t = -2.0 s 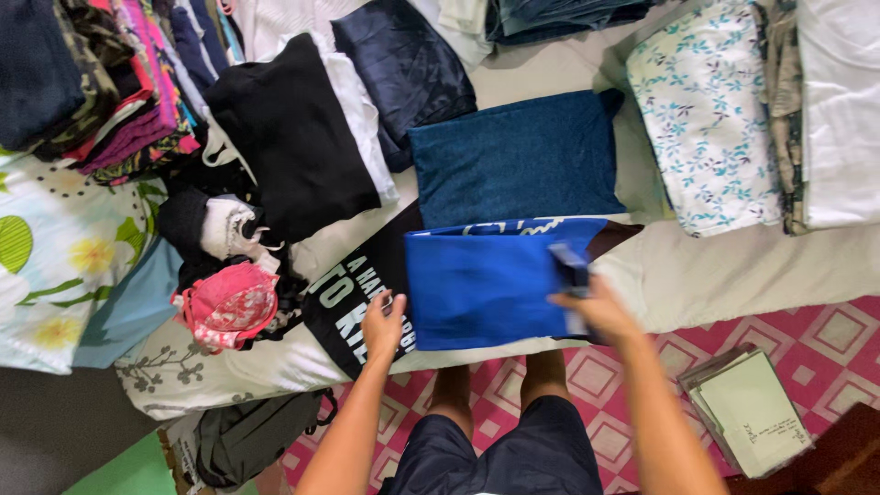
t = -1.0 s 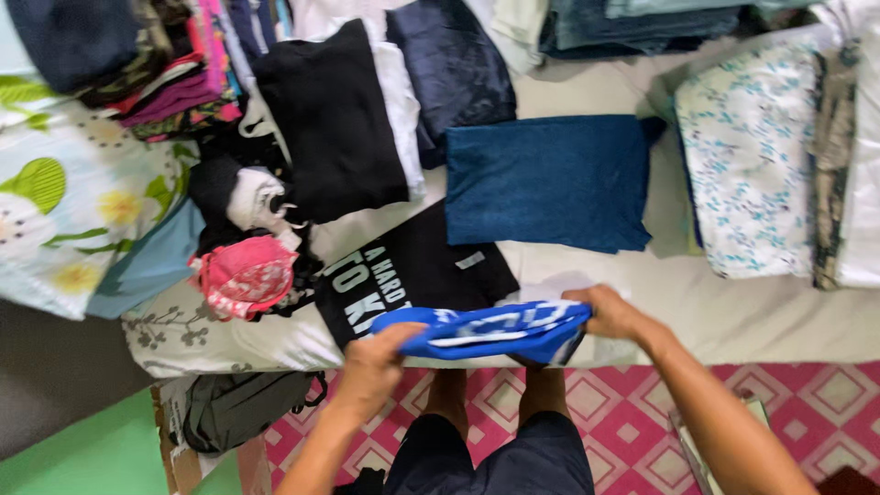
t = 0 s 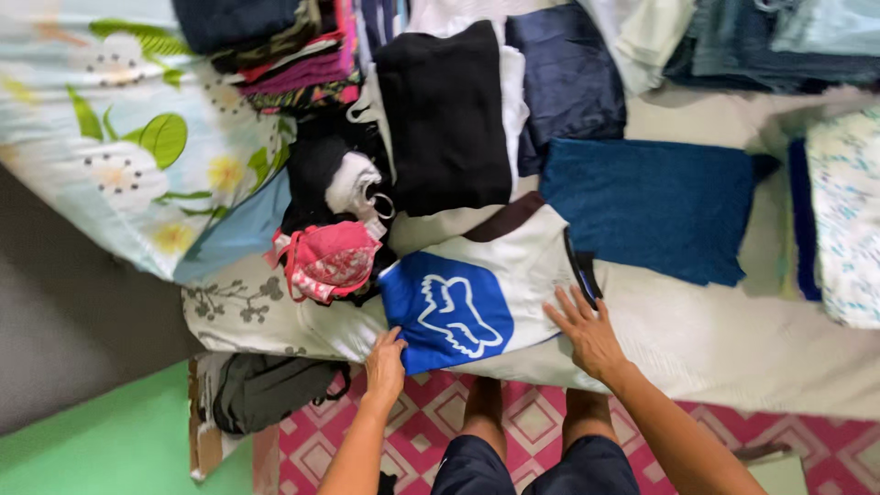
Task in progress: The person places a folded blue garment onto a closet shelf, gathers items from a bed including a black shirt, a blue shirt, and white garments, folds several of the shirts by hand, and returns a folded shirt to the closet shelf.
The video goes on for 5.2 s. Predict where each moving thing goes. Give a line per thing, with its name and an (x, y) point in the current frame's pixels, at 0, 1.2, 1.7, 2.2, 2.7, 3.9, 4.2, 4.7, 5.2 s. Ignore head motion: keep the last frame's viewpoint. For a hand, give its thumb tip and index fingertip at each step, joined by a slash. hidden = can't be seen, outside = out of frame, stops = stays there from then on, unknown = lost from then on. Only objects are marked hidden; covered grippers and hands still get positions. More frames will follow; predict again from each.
blue and white fox-logo shirt: (484, 292) (445, 292) stops
plain white shirt: hidden outside (607, 331) (569, 339) (563, 339) (543, 329) (611, 343) (618, 331) (643, 305)
left hand: (397, 354)/(405, 339) (765, 300)/(759, 278) (585, 332)/(594, 324) (557, 337)/(576, 335) (483, 314)/(491, 309) (452, 315)/(444, 296) (524, 340)/(540, 306) (511, 308)/(502, 278) (479, 300)/(475, 286)
right hand: (582, 339)/(545, 303) outside (757, 367)/(767, 316) (545, 386)/(598, 310) (690, 361)/(693, 341) (533, 341)/(555, 327) (686, 362)/(707, 356) (713, 349)/(726, 340) (623, 277)/(625, 249)

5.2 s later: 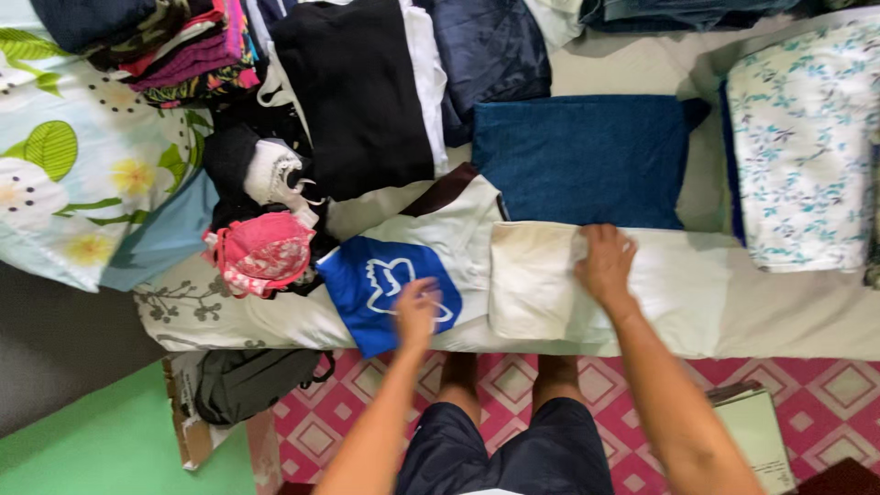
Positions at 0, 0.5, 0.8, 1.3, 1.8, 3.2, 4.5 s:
blue and white fox-logo shirt: (419, 268) (419, 268) (419, 268) (419, 268) (438, 263) (404, 307) (554, 303)
plain white shirt: (605, 286) (551, 285) (499, 251) (564, 282) (564, 282) (564, 282) (667, 241)
left hand: (437, 297)/(431, 282) (464, 317)/(479, 297) (359, 310)/(365, 296) (355, 316)/(324, 311) (400, 314)/(384, 311) (342, 342)/(332, 327) (468, 308)/(443, 293)
right hand: (582, 258)/(581, 228) (622, 280)/(613, 261) (656, 284)/(622, 256) (620, 339)/(604, 302) (470, 339)/(457, 324) (492, 298)/(456, 293) (659, 330)/(708, 339)

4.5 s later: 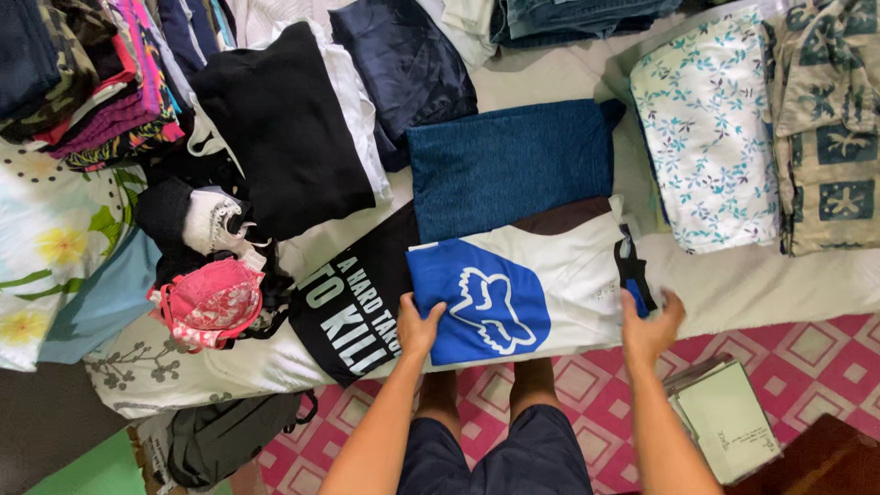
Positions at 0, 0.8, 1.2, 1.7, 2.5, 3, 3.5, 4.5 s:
blue and white fox-logo shirt: (525, 286) (428, 299) (373, 282) (369, 293) (369, 293) (369, 293) (369, 293) hidden
plain white shirt: (619, 209) (536, 204) (428, 179) (421, 194) (421, 194) hidden hidden hidden
teal shirt: (512, 165) (512, 165) (512, 165) (512, 165) (513, 240) (379, 279) (399, 280) (323, 292)
beige block-patterned shirt: (830, 131) (830, 131) (830, 131) (830, 131) (830, 131) hidden hidden outside
left hand: (443, 304)/(416, 293) (355, 346)/(351, 329) (298, 326)/(299, 325) (376, 291)/(363, 273) (488, 277)/(480, 253) (299, 356)/(284, 323) (343, 342)/(319, 333) (614, 324)/(609, 272)
right hand: (625, 293)/(671, 293) (508, 293)/(520, 275) (439, 249)/(455, 226) (451, 197)/(459, 195) (562, 259)/(539, 251) (469, 256)/(459, 236) (484, 287)/(494, 276) (805, 263)/(820, 263)

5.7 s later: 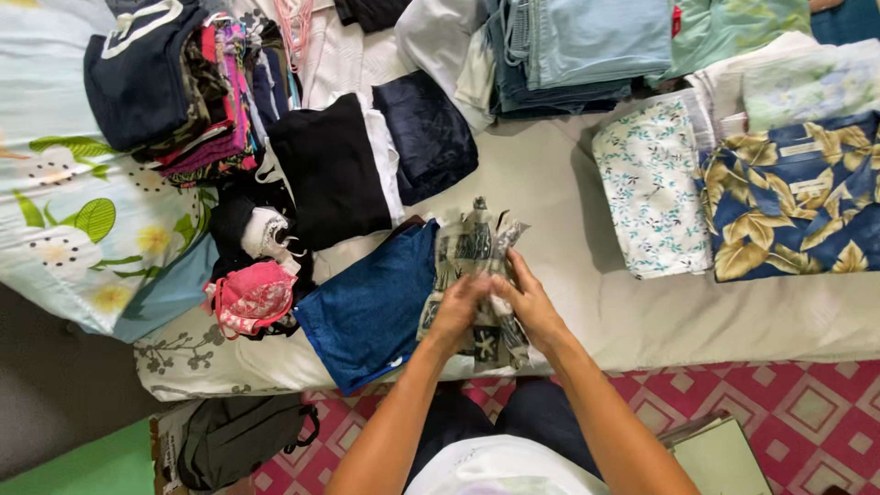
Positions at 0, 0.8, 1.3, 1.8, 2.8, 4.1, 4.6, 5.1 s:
beige block-patterned shirt: (476, 286) (479, 288) (483, 286) (474, 298) (469, 339) (412, 305) (359, 319) (346, 303)
blue leaf-print Hawaiian shirt: (795, 199) (795, 199) (795, 199) (795, 199) (795, 199) (795, 199) (795, 199) (809, 183)
left hand: (485, 287)/(490, 277) (331, 278)/(340, 276) (350, 308)/(337, 294) (354, 283)/(331, 264) (357, 305)/(377, 281) (386, 333)/(353, 285) (434, 306)/(428, 285) (608, 270)/(608, 246)
right hand: (489, 279)/(502, 248) (593, 287)/(602, 274) (433, 280)/(460, 274) (475, 295)/(486, 285) (517, 263)/(503, 254) (422, 306)/(420, 260) (705, 264)/(713, 271) (774, 233)/(784, 243)

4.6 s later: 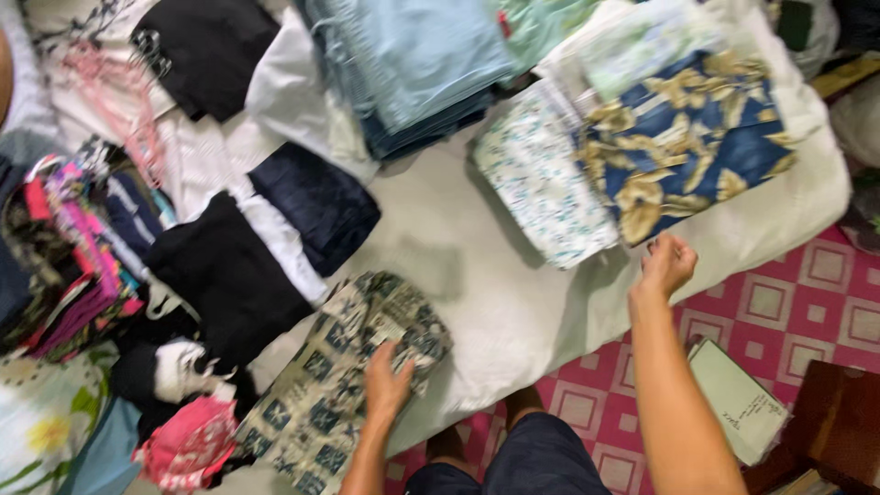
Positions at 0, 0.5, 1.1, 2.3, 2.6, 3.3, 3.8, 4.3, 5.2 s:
beige block-patterned shirt: (344, 378) (325, 366) stops
blue leaf-print Hawaiian shirt: (683, 144) (705, 145) (489, 307) (410, 296) (410, 299) (407, 301) (403, 301) (397, 298) (425, 300)
left hand: (410, 360)/(397, 339) (571, 279)/(563, 252) (428, 316)/(438, 301) (352, 366)/(332, 350) (353, 370)/(335, 355) (350, 372)/(332, 357) (350, 370)/(330, 357) (340, 362)/(308, 361) (353, 313)/(333, 303)
right hand: (662, 234)/(671, 238) (715, 189)/(728, 195) (552, 317)/(532, 285) (442, 284)/(471, 260) (427, 297)/(431, 280) (444, 294)/(459, 261) (412, 325)/(406, 315) (433, 290)/(432, 297) (477, 266)/(472, 264)

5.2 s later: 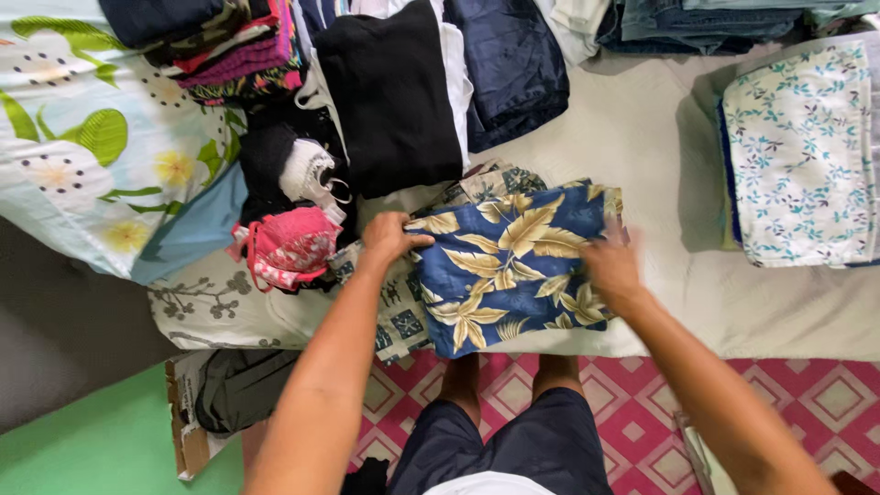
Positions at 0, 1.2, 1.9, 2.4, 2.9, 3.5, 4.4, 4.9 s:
blue and white fox-logo shirt: hidden hidden hidden hidden hidden hidden (455, 350) (475, 286)
plain white shirt: hidden hidden hidden hidden hidden hidden (423, 353) (440, 215)
teal shirt: hidden hidden hidden hidden hidden hidden (465, 311) (449, 330)
beige block-patterned shirt: (396, 309) (396, 309) (396, 309) (396, 309) (396, 309) (444, 238) (495, 278) (455, 437)
blue leaf-print Hawaiian shirt: (512, 268) (418, 235) (438, 263) (543, 295) (613, 232) stops
black T-shirt with white lettering: hidden hidden hidden hidden hidden hidden (399, 363) (522, 227)
left hand: (431, 247)/(409, 225) (355, 333)/(360, 326) (389, 319)/(392, 300) (477, 279)/(488, 259) (494, 299)/(485, 271) (386, 275)/(363, 285) (363, 334)/(405, 318) (385, 368)/(416, 356)
right hand: (591, 260)/(583, 255) (513, 277)/(504, 259) (463, 305)/(455, 305) (617, 312)/(611, 270) (654, 298)/(666, 264) (478, 283)/(481, 291) (521, 331)/(511, 319) (554, 404)/(550, 334)

